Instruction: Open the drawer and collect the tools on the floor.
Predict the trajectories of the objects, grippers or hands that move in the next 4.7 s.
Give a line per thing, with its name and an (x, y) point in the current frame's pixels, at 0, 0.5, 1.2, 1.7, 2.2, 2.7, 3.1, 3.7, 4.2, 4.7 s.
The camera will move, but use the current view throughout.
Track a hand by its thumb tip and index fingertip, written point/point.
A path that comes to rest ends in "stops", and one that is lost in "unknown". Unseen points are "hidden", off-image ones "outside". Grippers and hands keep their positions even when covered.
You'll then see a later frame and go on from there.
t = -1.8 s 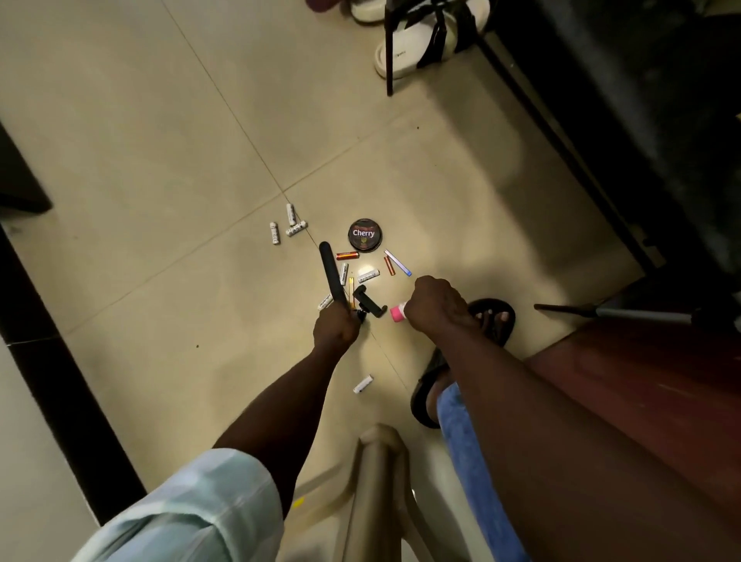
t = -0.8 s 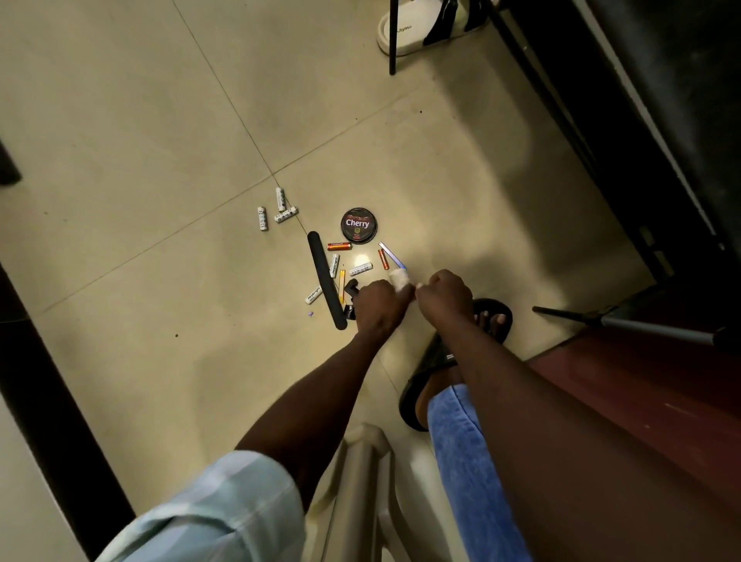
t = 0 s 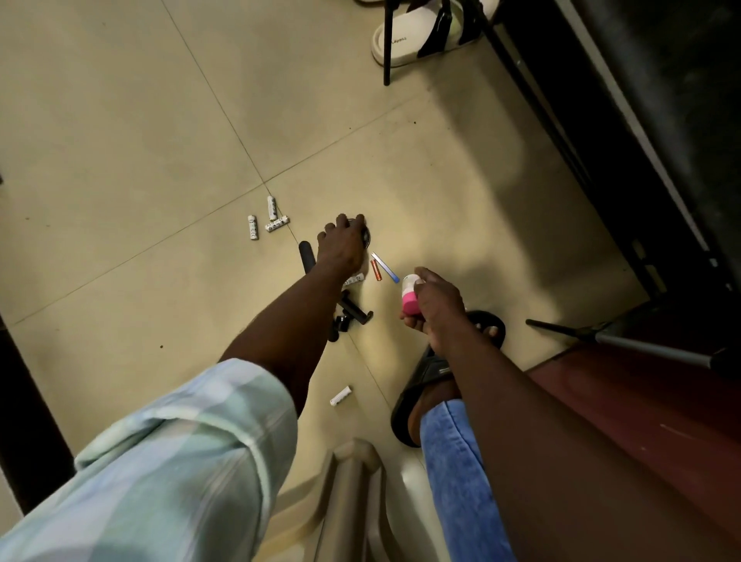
white bottle with pink cap: (411, 295) (413, 313) (398, 322) (397, 320) (394, 321) (405, 337) hidden hidden outside outside
round Cherry shoe polish tin: (361, 235) (329, 271) (317, 323) (309, 360) (325, 338) (302, 371) outside hidden outside outside
long flat black strip: (315, 280) (315, 280) (315, 280) (315, 280) (296, 296) (116, 526) hidden hidden hidden hidden
small black clamp mount: (353, 312) (353, 312) (355, 322) (317, 353) (332, 317) (297, 382) hidden hidden hidden hidden
left hand: (356, 250)/(357, 220) (333, 259)/(338, 265) (359, 312)/(350, 321) (315, 332)/(325, 337) (331, 309)/(328, 314) (312, 325)/(316, 335) (368, 515)/outside unknown
right hand: (417, 288)/(413, 269) (405, 299)/(407, 304) (390, 305)/(395, 306) (389, 304)/(395, 305) (387, 306)/(392, 308) (389, 320)/(387, 315) outside unknown

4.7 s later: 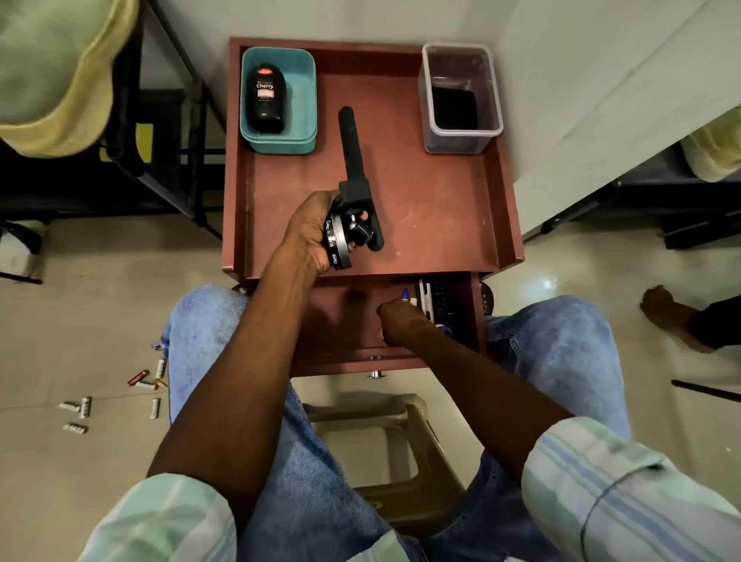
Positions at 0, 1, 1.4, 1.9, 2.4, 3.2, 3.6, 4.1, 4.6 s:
round Cherry shoe polish tin: (337, 241) (330, 291) (336, 339) (293, 248) (299, 235) (306, 240) (311, 262) (317, 294) (315, 246)
long flat black strip: (355, 172) (372, 229) (415, 308) (377, 349) (378, 314) (380, 315) (372, 316) (383, 313) (367, 319)
small black clamp mount: (358, 216) (361, 276) (370, 330) (305, 220) (308, 201) (320, 209) (335, 239) (342, 273) (331, 217)
left hand: (353, 203)/(361, 203) (363, 256)/(369, 265) (374, 305)/(385, 318) (302, 208)/(310, 211) (305, 193)/(312, 192) (312, 201)/(322, 199) (328, 223)/(339, 229) (333, 256)/(345, 260) (326, 208)/(332, 210)
right hand: (392, 329)/(389, 319) (400, 270)/(392, 279) (415, 272)/(396, 269) (384, 328)/(382, 328) (380, 288)/(381, 285) (391, 287)/(394, 285) (375, 314)/(373, 315) (395, 325)/(389, 313) (349, 295)/(368, 299)

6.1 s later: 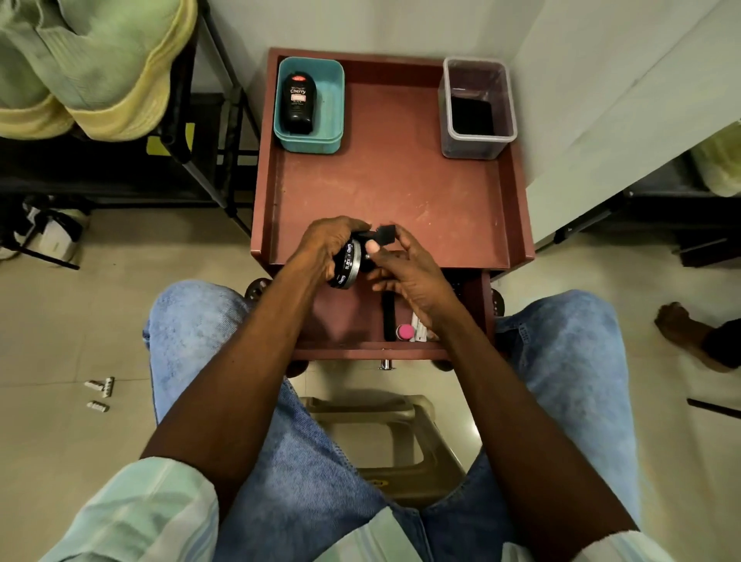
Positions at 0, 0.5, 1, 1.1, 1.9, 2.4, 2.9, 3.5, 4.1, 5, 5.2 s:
round Cherry shoe polish tin: (346, 263) (227, 226) (258, 208) (270, 213) (345, 300) (324, 295) (316, 291) (316, 291) (316, 291) hidden hidden
small black clamp mount: (375, 241) (326, 323) (307, 320) (306, 322) (308, 324) (308, 324) (311, 322) (308, 322) (298, 343) hidden hidden
left hand: (371, 230)/(370, 240) (217, 189)/(242, 203) (252, 170)/(262, 186) (265, 177)/(269, 188) (280, 171)/(282, 188) (263, 161)/(271, 173) (267, 167)/(273, 176) (274, 172)/(280, 180) (220, 196)/(226, 198) (82, 416)/(88, 415) (107, 413)/(111, 414)
right hand: (367, 248)/(372, 234) (330, 313)/(332, 319) (324, 314)/(316, 314) (330, 308)/(321, 308) (346, 298)/(347, 302) (337, 296)/(334, 295) (340, 309)/(341, 309) (336, 316)/(331, 324) (295, 224)/(288, 230) (132, 348)/(149, 342) (152, 345)/(159, 339)

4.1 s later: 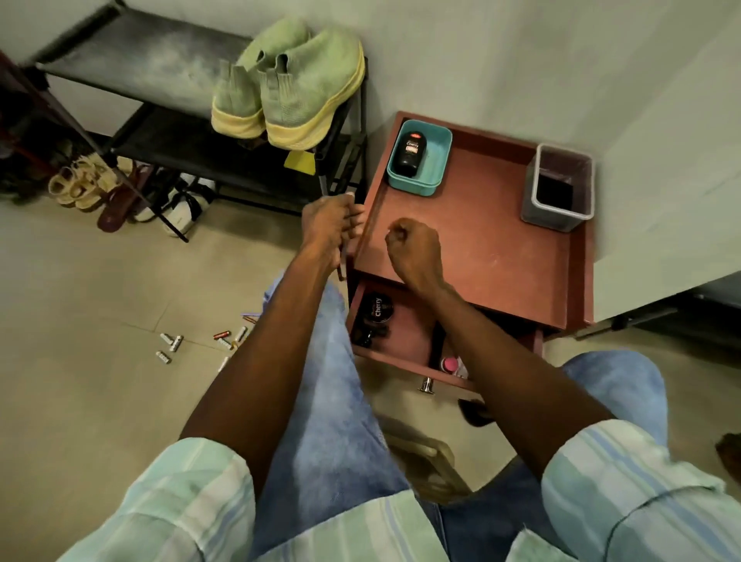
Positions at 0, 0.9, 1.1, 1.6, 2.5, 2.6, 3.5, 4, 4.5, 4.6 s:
blue and white pen: (251, 317) (251, 317) (251, 317) (251, 317) (251, 317) (251, 317) (251, 317) (241, 311) (232, 303) (233, 304)
red battery: (222, 335) (222, 335) (222, 335) (222, 335) (222, 335) (222, 335) (222, 335) (222, 335) (218, 334) (203, 335)
left hand: (351, 200)/(355, 203) (175, 348)/(178, 349) (190, 352)/(192, 355) (191, 359)/(192, 363) (212, 371)/(210, 371) (217, 370)/(210, 369) (226, 337)/(223, 343) (202, 330)/(202, 337) (216, 335)/(214, 339) (205, 336)/(209, 339)
right hand: (395, 236)/(387, 240) (233, 303)/(246, 303) (248, 306)/(254, 302) (258, 303)/(256, 303) (251, 308)/(251, 306) (251, 311)/(251, 310) (252, 314)/(255, 314) (246, 315)/(247, 313) (241, 321)/(237, 317) (237, 321)/(236, 316)

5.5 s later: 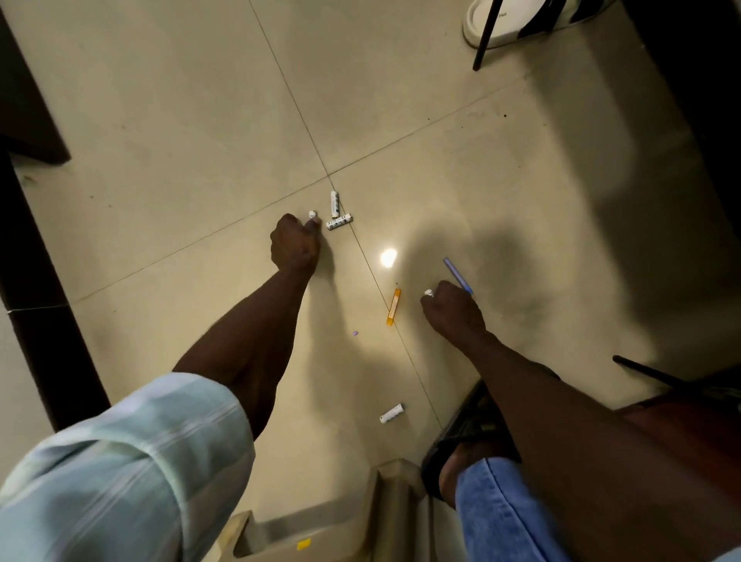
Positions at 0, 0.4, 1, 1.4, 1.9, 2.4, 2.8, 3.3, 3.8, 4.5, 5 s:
thin red battery: hidden hidden hidden hidden (431, 300) (454, 305) (473, 310) (462, 288) hidden hidden hidden
white battery: (430, 293) (427, 286) (435, 283) (431, 288) (435, 293) (438, 276) (451, 279) (475, 283) hidden hidden outside
white battery: (313, 218) (297, 228) hidden hidden hidden hidden hidden hidden hidden hidden hidden
white battery: (339, 221) (339, 221) (330, 243) (304, 254) hidden hidden hidden hidden hidden hidden hidden
white battery: (335, 204) (335, 204) (335, 204) (335, 204) (334, 200) (434, 267) hidden hidden hidden hidden hidden
white battery: (391, 413) (391, 413) (391, 413) (391, 413) (391, 413) (391, 413) (388, 399) (381, 373) hidden hidden hidden
bunch of batteries: hidden hidden hidden hidden hidden (399, 281) (391, 321) (378, 381) outside hidden hidden
left hand: (317, 218)/(304, 229) (321, 233)/(317, 234) (327, 241)/(328, 257) (323, 249)/(303, 263) (338, 204)/(326, 219) (419, 267)/(409, 278) (407, 423)/(388, 401) (386, 366)/(392, 382) unknown
right hand: (429, 293)/(433, 300) (429, 276)/(422, 284) (421, 259)/(424, 283) (422, 262)/(416, 283) (425, 266)/(417, 283) (447, 233)/(429, 259) (451, 265)/(460, 293) (431, 265)/(445, 285) unknown

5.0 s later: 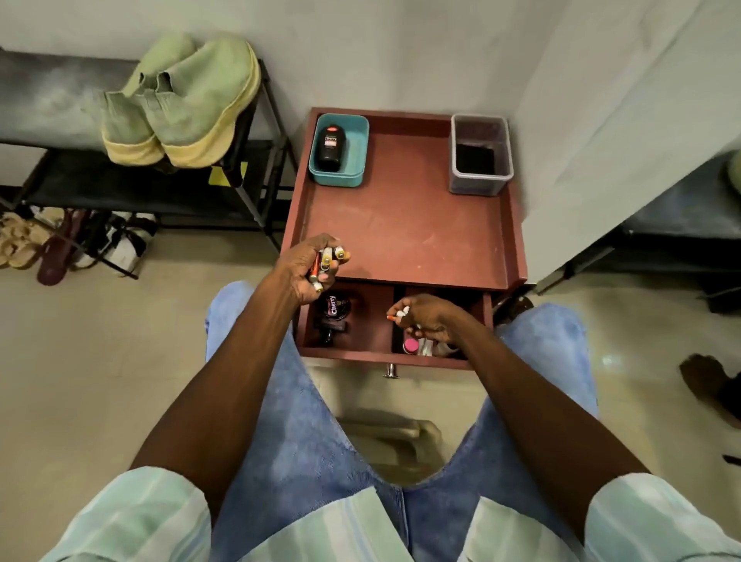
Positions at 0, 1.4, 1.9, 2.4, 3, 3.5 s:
red wooden drawer: (394, 324) (394, 340) (396, 347) stops
white battery: (403, 312) (380, 365) (380, 363) (379, 367) (374, 359) (376, 375)
right hand: (404, 319)/(393, 318) (382, 372)/(376, 366) (383, 376)/(383, 370) (387, 373)/(384, 370) (380, 360)/(376, 359) (382, 359)/(381, 364)

